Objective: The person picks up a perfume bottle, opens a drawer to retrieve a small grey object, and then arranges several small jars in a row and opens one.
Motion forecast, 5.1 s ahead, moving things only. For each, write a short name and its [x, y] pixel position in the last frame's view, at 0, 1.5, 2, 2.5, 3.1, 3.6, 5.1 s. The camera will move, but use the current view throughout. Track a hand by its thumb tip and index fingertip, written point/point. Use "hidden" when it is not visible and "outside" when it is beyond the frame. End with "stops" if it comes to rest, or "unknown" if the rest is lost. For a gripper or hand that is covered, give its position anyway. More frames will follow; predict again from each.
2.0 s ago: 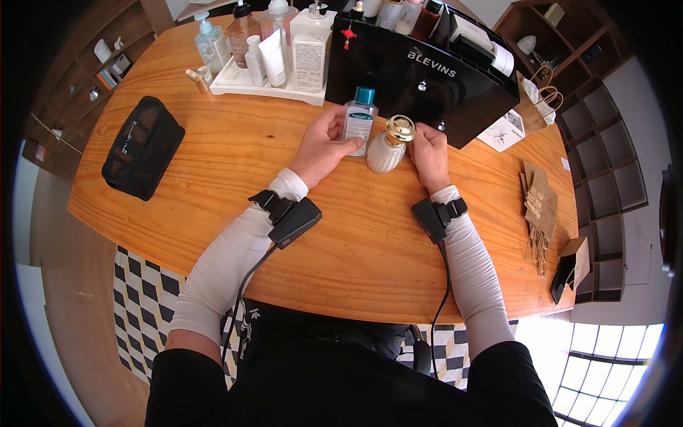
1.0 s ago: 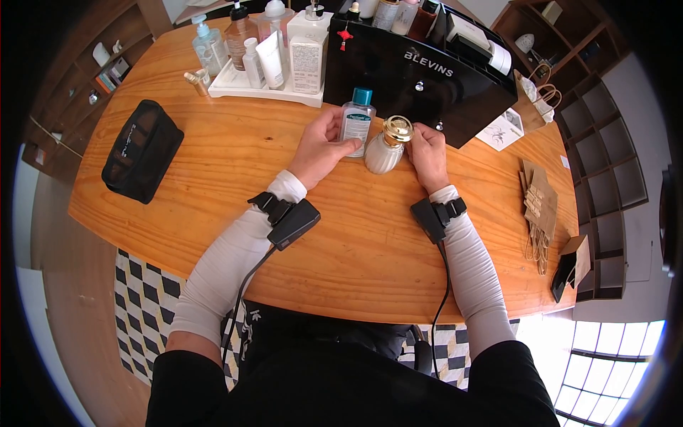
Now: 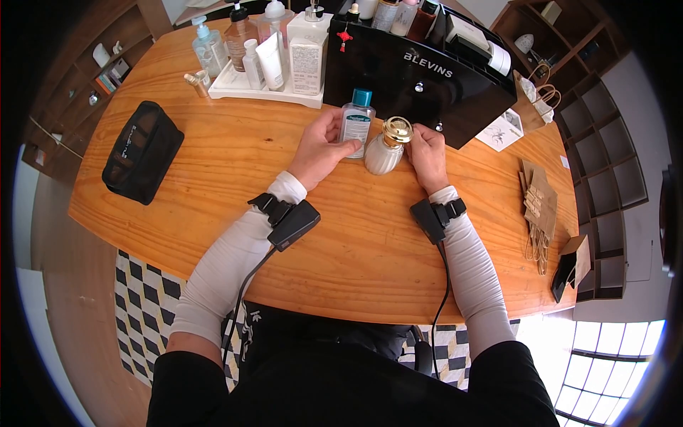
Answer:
clear bottle with teal cap: [356, 126] [356, 126] [356, 126] [356, 127] [357, 127] [348, 126] [338, 125]

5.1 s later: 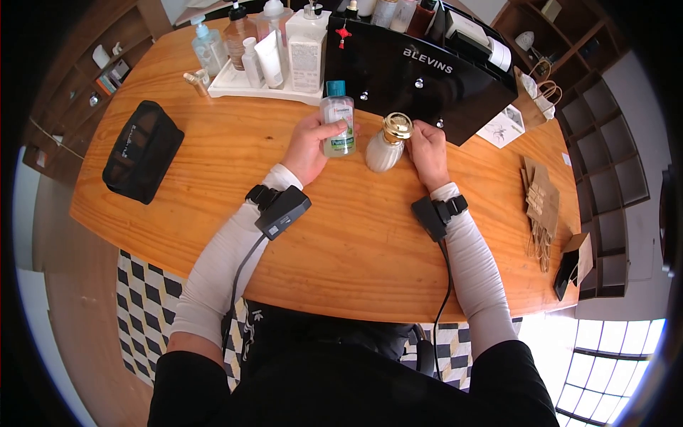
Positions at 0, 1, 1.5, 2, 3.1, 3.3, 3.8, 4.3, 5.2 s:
right hand: [406, 122]/[407, 141] [406, 123]/[406, 140] [406, 122]/[406, 141] [406, 123]/[406, 141] [453, 85]/[445, 113] [477, 79]/[460, 106] [494, 94]/[496, 125] [473, 100]/[484, 130] [377, 149]/[383, 127]

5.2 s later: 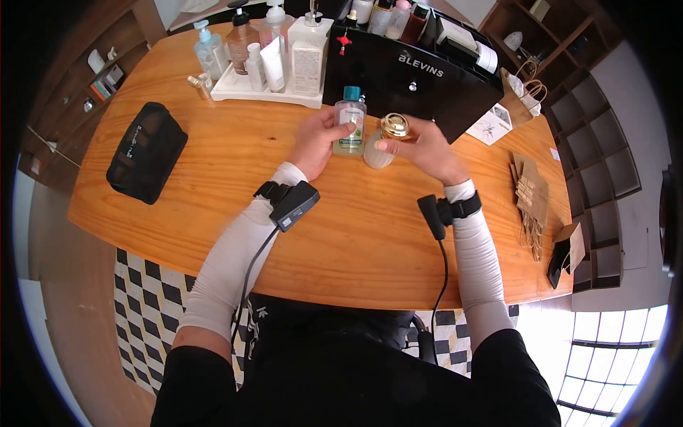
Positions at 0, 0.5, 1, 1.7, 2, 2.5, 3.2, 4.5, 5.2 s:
ribbed perfume bottle with gold cap: [384, 142] [404, 150] [442, 182] [474, 158] [435, 154] [407, 148] [408, 145] [423, 135] [413, 138]
right hand: [378, 146]/[381, 126] [418, 122]/[405, 125] [459, 149]/[445, 154] [461, 128]/[457, 142] [438, 118]/[435, 128] [386, 130]/[397, 135] [393, 162]/[406, 138] [410, 152]/[425, 135] [401, 151]/[417, 121]

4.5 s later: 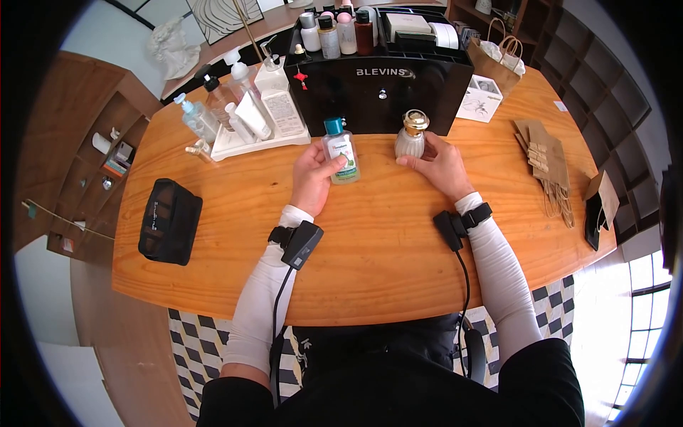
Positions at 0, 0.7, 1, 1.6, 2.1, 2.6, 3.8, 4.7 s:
clear bottle with teal cap: [340, 153] [339, 154] [340, 154] [344, 152] [343, 152] [343, 151] [213, 141] [231, 112]
ribbed perfume bottle with gold cap: [411, 138] [395, 146] [351, 10] [308, 21] [308, 32] stops
left hand: [340, 158]/[339, 139] [345, 159]/[336, 143] [344, 160]/[338, 141] [346, 159]/[339, 142] [346, 158]/[338, 142] [347, 159]/[339, 142] [224, 138]/[209, 138] [208, 147]/[174, 156]
right hand: [401, 160]/[413, 137] [386, 164]/[394, 129] [336, 31]/[348, 0] [299, 29]/[316, 7] [305, 46]/[313, 20] [307, 16]/outside [395, 175]/[408, 181] [398, 170]/[407, 177]

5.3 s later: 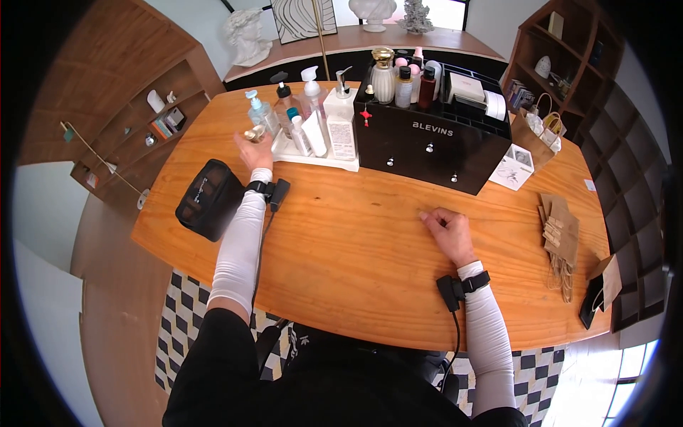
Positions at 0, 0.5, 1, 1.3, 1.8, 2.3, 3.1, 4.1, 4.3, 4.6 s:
small glass bottle with gold top: [255, 135] [279, 143] stops
black drawer with crystal knob: [391, 161] [391, 161] [391, 161] [391, 161] [391, 161] [391, 161] [391, 161] [388, 161] [380, 188] [370, 206]
left hand: [270, 134]/[241, 133] [287, 149]/[260, 133] [370, 183]/[371, 194] [383, 188]/[371, 211] [390, 199]/[373, 212] [390, 202]/[367, 213] [392, 203]/[372, 214] [347, 171]/[352, 177] [321, 169]/[333, 165] [322, 172]/[337, 167]
right hand: [425, 215]/[432, 223] [425, 215]/[434, 225] [427, 210]/[435, 226] [456, 197]/[465, 222] [497, 101]/[504, 108] [426, 70]/[431, 61] [430, 87]/[437, 76] [383, 176]/[386, 167] [376, 211]/[378, 196] [383, 192]/[380, 176]

